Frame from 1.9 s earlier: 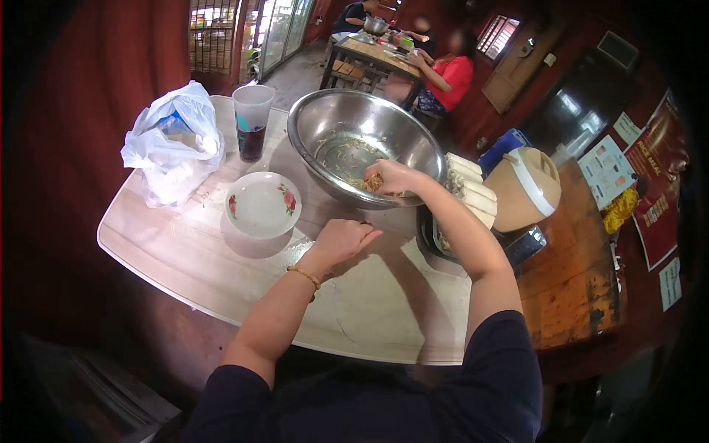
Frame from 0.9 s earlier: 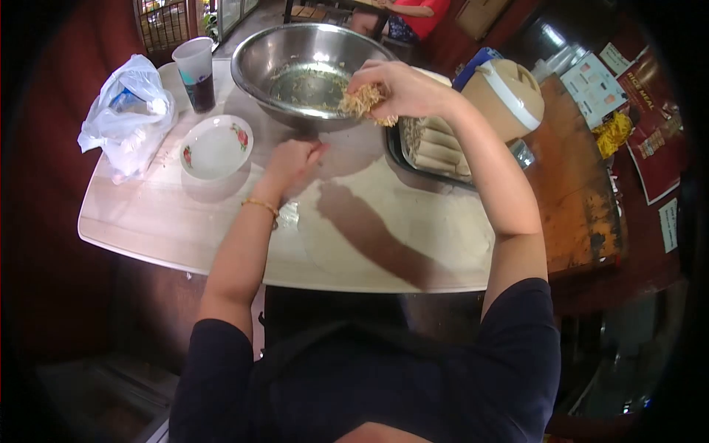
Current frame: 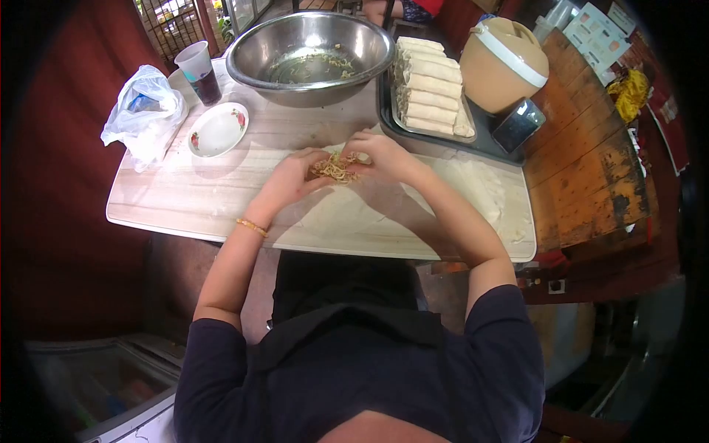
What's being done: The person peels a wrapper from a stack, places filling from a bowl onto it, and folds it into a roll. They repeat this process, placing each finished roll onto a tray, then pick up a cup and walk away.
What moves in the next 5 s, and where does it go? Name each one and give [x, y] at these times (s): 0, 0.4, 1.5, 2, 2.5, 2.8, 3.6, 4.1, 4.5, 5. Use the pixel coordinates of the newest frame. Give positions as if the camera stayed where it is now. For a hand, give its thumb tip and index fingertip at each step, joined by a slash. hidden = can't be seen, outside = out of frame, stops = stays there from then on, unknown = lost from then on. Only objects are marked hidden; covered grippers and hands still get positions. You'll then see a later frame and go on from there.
left hand: [333, 180]/[328, 152] [335, 179]/[336, 153] [336, 179]/[330, 127] [330, 180]/[328, 135] [341, 181]/[341, 140] [349, 179]/[349, 137] [332, 187]/[327, 136] [338, 184]/[336, 145] [328, 171]/[328, 142] [311, 159]/[314, 143]
right hand: [354, 172]/[342, 154] [349, 176]/[345, 155] [343, 173]/[339, 164] [345, 180]/[338, 157] [356, 183]/[350, 156] [370, 175]/[367, 152] [358, 177]/[355, 141] [348, 183]/[344, 152] [348, 177]/[344, 152] [350, 163]/[349, 133]

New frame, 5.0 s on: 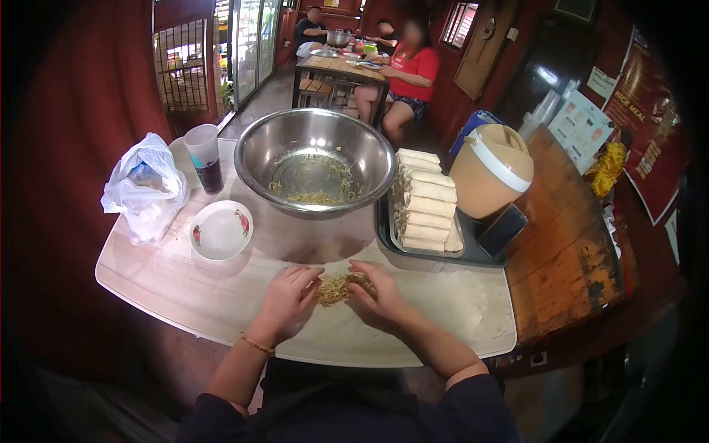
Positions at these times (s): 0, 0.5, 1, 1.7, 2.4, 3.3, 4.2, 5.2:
left hand: [317, 282]/[321, 268] [317, 282]/[320, 270] [319, 283]/[322, 271] [314, 277]/[315, 268] [311, 275]/[313, 269] [308, 267]/[307, 254] [332, 306]/[329, 256] [325, 291]/[323, 272]
right hand: [352, 284]/[353, 258] [353, 282]/[357, 255] [347, 299]/[349, 265] [349, 302]/[348, 268] [357, 294]/[357, 286] [369, 270]/[368, 264] [363, 278]/[366, 268] [355, 283]/[359, 263]

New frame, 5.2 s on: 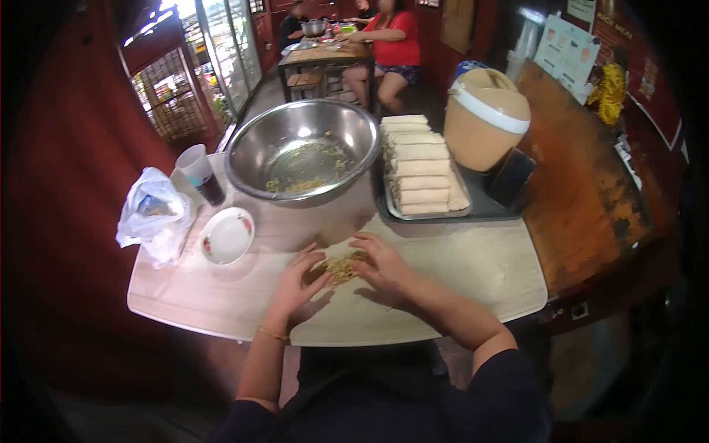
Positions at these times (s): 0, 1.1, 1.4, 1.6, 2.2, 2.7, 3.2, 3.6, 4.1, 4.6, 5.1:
left hand: [327, 273]/[323, 255] [320, 265]/[315, 250] [317, 263]/[313, 252] [317, 262]/[314, 253] [313, 259]/[311, 252] [316, 265]/[314, 258] stops
right hand: [354, 260]/[355, 240] [349, 271]/[349, 245] [350, 274]/[350, 248] [353, 276]/[348, 247] [351, 281]/[347, 248] [353, 294]/[343, 251] stops

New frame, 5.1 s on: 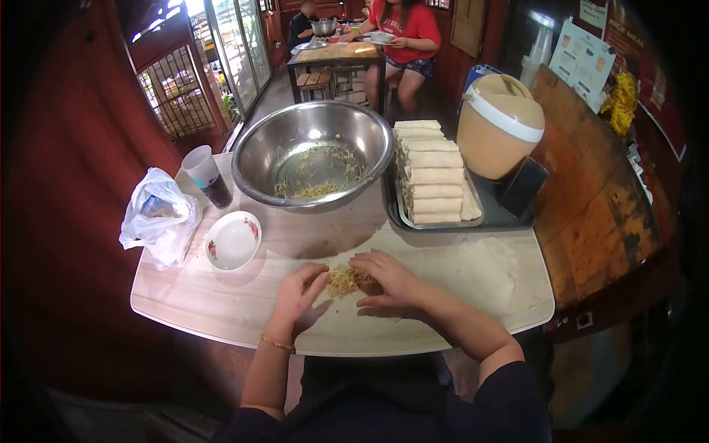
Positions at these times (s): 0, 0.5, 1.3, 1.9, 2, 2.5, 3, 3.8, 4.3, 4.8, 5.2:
thin pale spring roll wrapper: [350, 303] [350, 303] [356, 290] [355, 280] [355, 279] [358, 284] [358, 283] [362, 288] [358, 283] [348, 283] [346, 279]
left hand: [326, 273]/[325, 266] [324, 272]/[322, 264] [293, 253]/[286, 251] [309, 248]/[295, 245] [312, 244]/[298, 241] [318, 267]/[308, 261] [326, 272]/[320, 265] [339, 291]/[333, 276] [346, 290]/[335, 282] [321, 301]/[328, 290] [329, 310]/[329, 287]
right hand: [362, 303]/[352, 260] [361, 302]/[352, 259] [394, 236]/[401, 231] [392, 236]/[392, 231] [390, 235]/[390, 228] [382, 242]/[393, 230] [377, 249]/[386, 243] [379, 272]/[366, 262] [377, 282]/[369, 263] [381, 291]/[375, 280] [370, 277]/[364, 271]

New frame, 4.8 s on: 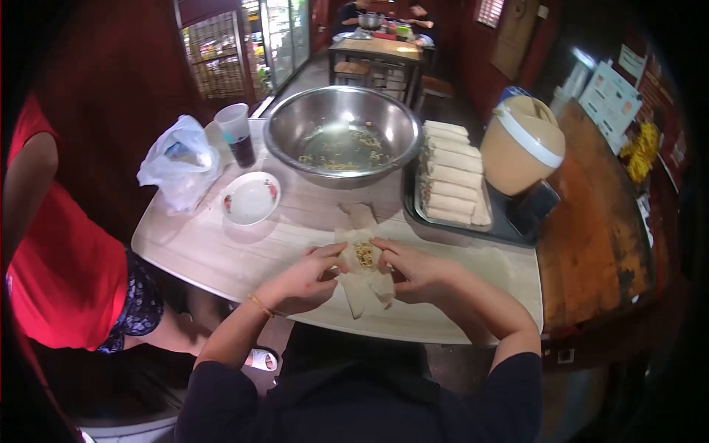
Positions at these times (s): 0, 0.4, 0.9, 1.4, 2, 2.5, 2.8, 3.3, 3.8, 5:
thin pale spring roll wrapper: [362, 266] [360, 263] [365, 256] [364, 250] [366, 255] [370, 251] [364, 242] [365, 235] stops
left hand: [334, 278]/[343, 269] [340, 288]/[344, 266] [340, 268]/[352, 249] [348, 255]/[356, 239] [353, 235]/[357, 208] [355, 273]/[359, 255] [355, 257]/[353, 243] [362, 230]/[353, 237] [364, 243]/[368, 229] [357, 243]/[364, 227]
right hand: [392, 278]/[389, 266] [383, 264]/[379, 258] [391, 265]/[376, 253] [376, 249]/[370, 235] [365, 240]/[362, 220] [374, 279]/[374, 243] [373, 260]/[375, 249] [371, 232]/[376, 229] [367, 230]/[372, 227] [377, 243]/[372, 229]

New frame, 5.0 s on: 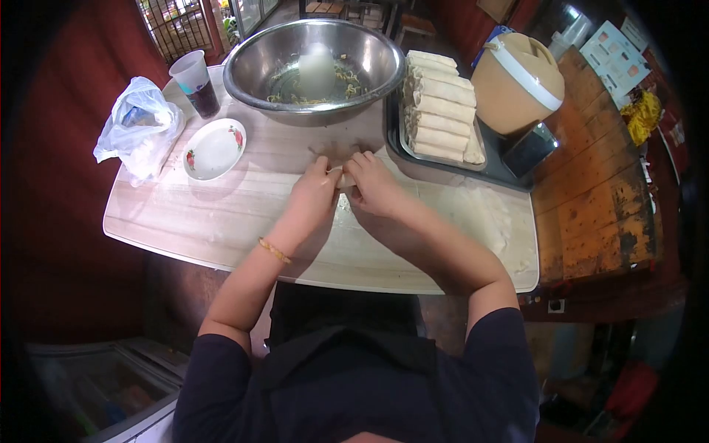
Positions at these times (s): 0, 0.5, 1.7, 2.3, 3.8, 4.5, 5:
thin pale spring roll wrapper: [343, 177] [340, 174] [344, 168] [332, 161] [200, 142] [270, 159] [348, 231]
left hand: [333, 187]/[339, 169] [334, 182]/[331, 164] [329, 169]/[322, 169] [325, 164]/[313, 132] [213, 219]/[206, 204] [217, 220]/[215, 206] [345, 227]/[348, 209]
right hand: [356, 187]/[350, 171] [355, 178]/[348, 161] [350, 162]/[350, 155] [339, 167]/[341, 153] [202, 149]/[213, 136] [281, 165]/[291, 150] [351, 238]/[357, 226]

